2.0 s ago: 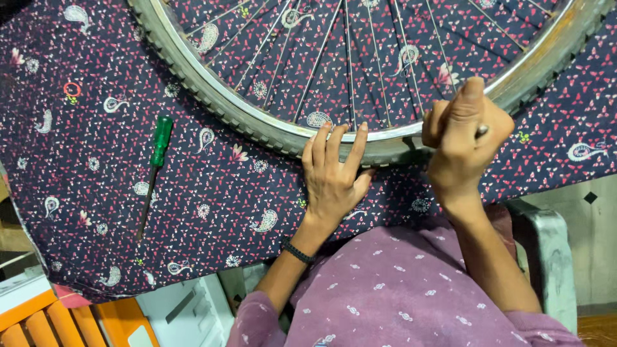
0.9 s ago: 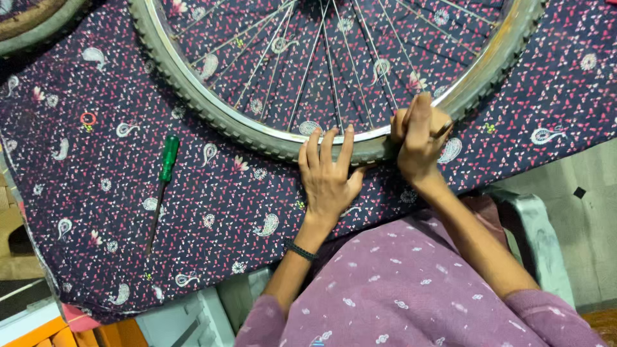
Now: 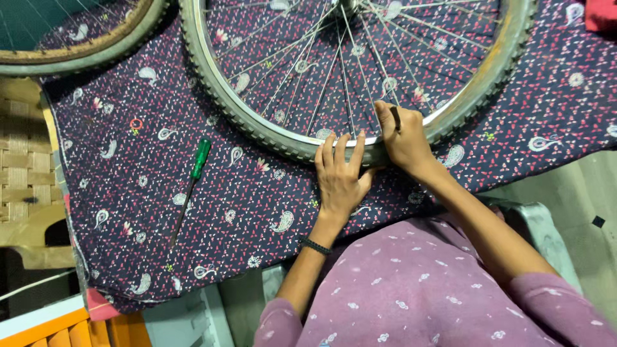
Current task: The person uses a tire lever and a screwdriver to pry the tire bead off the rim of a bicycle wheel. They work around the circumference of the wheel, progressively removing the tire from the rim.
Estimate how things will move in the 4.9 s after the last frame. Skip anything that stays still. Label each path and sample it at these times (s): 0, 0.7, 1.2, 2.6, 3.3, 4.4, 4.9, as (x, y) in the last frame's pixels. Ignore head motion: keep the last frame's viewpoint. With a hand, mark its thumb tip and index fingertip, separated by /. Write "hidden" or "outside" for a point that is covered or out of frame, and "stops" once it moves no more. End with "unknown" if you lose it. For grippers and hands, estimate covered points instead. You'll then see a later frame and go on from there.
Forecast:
metal tire lever: (395, 120) (396, 104) (411, 65) (439, 135) (445, 117) (415, 125) (411, 145)
left hand: (374, 166)/(363, 132) (377, 166)/(365, 128) (379, 163)/(364, 127) (386, 160)/(373, 128) stops
right hand: (377, 102)/(383, 121) (383, 35)/(382, 62) outside/(429, 19) (499, 163)/(479, 161) (479, 87)/(472, 108) (456, 115)/(443, 130) (449, 172)/(433, 177)

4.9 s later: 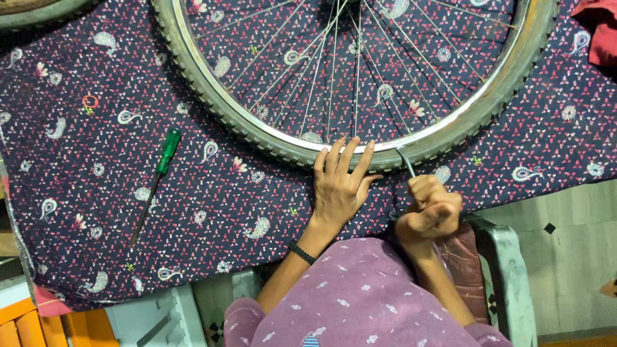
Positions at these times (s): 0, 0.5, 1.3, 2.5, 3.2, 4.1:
metal tire lever: (412, 173) (410, 166) (399, 109) (395, 112) (421, 158) (390, 181)
left hand: (377, 176)/(373, 142) (378, 176)/(375, 143) (375, 178)/(378, 146) (404, 177)/(394, 139) (364, 179)/(359, 141) (363, 174)/(363, 141)
right hand: (450, 212)/(429, 209) (432, 176)/(417, 181) (359, 49)/(376, 73) (356, 50)/(369, 75) (496, 161)/(457, 174) (390, 218)/(387, 207)

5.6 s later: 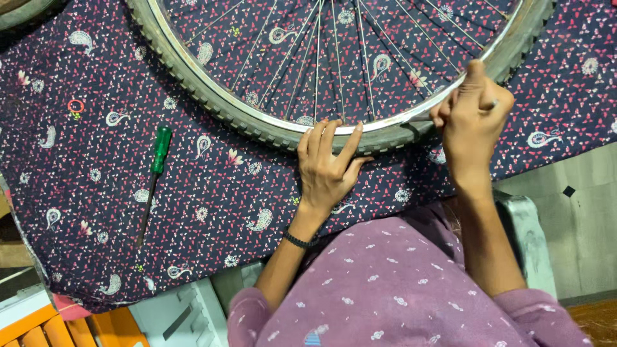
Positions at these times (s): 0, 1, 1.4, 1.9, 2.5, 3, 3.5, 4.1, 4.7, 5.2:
metal tire lever: (461, 111) (431, 94) (422, 91) (390, 83) (470, 70) (454, 118) (439, 120) (386, 62) (443, 114) (444, 120)
left hand: (366, 155)/(360, 122) (365, 158)/(359, 126) (366, 156)/(359, 124) (365, 154)/(361, 121) (400, 149)/(399, 113) (399, 139)/(406, 109) (397, 139)/(405, 109) (399, 155)/(398, 126) (357, 157)/(356, 121) (362, 153)/(362, 120)
right hand: (478, 58)/(458, 106) (418, 64)/(409, 97) (413, 59)/(410, 90) (345, 22)/(367, 48) (555, 7)/(506, 72) (513, 130)/(481, 149) (476, 131)/(454, 135) (355, 25)/(367, 45) (506, 89)/(471, 122) (492, 107)/(463, 132)

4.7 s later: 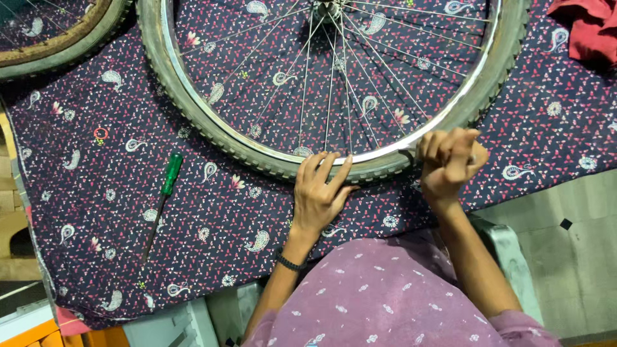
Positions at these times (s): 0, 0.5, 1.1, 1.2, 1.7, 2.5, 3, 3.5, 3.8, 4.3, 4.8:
metal tire lever: (424, 151) (427, 157) (436, 128) (435, 116) (399, 123) (403, 136) (416, 159) (411, 158) (401, 155) (390, 117) (374, 121)
right hand: (473, 132)/(450, 158) (464, 146)/(444, 167) (425, 108)/(416, 144) (415, 96)/(416, 132) (368, 66)/(383, 91) (430, 120)/(413, 143) (488, 164)/(451, 167) (460, 168)/(436, 169) (440, 154)/(422, 163) (397, 80)/(392, 113) (354, 64)/(368, 97)

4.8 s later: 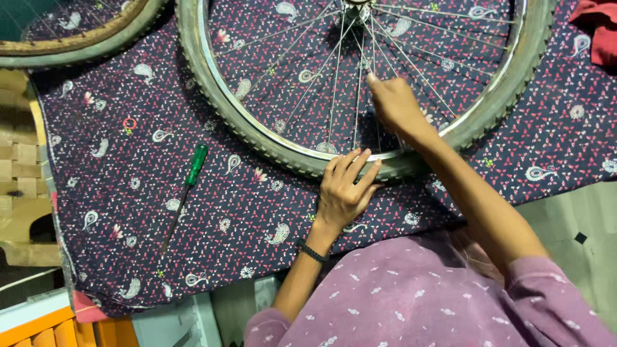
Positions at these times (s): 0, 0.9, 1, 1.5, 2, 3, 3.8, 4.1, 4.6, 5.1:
metal tire lever: (396, 125) (407, 149) (404, 156) (406, 168) (421, 155) (398, 127) (405, 129) (428, 123) (416, 144) (425, 146)
left hand: (376, 186)/(378, 162) (366, 187)/(368, 167) (364, 186)/(368, 168) (360, 184)/(372, 169) (361, 180)/(372, 167) (361, 179)/(372, 162) (373, 181)/(378, 167) (378, 181)/(384, 168) (385, 177)/(390, 159) (379, 174)/(368, 149)
right hand: (379, 71)/(391, 103) (462, 91)/(436, 123) (461, 118)/(434, 143) (445, 176)/(429, 179) (495, 154)/(458, 162) (400, 77)/(399, 109) (437, 66)/(425, 93) (473, 69)/(449, 97) (467, 125)/(440, 148) (473, 152)/(450, 165)

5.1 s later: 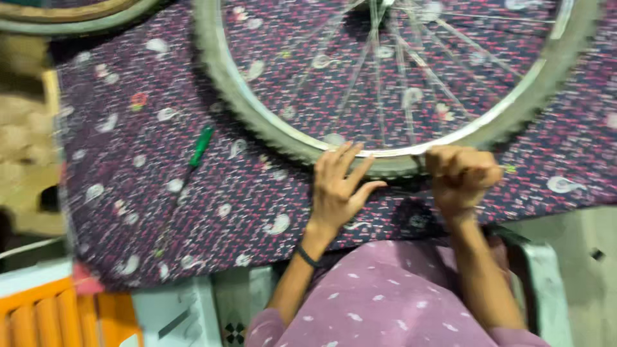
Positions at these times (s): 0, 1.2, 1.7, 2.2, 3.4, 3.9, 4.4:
metal tire lever: (432, 160) (437, 179) (439, 173) (441, 160) (423, 141) (453, 110) outside
left hand: (379, 183)/(369, 156) (388, 187)/(380, 159) (385, 188)/(378, 160) (384, 188)/(376, 161) (386, 192)/(376, 166) (370, 194)/(377, 167) (170, 189)/(216, 130)
right hand: (486, 176)/(457, 183) (473, 235)/(439, 227) (483, 204)/(447, 207) (494, 167)/(453, 181) (452, 72)/(439, 112) (507, 47)/(497, 78) outside

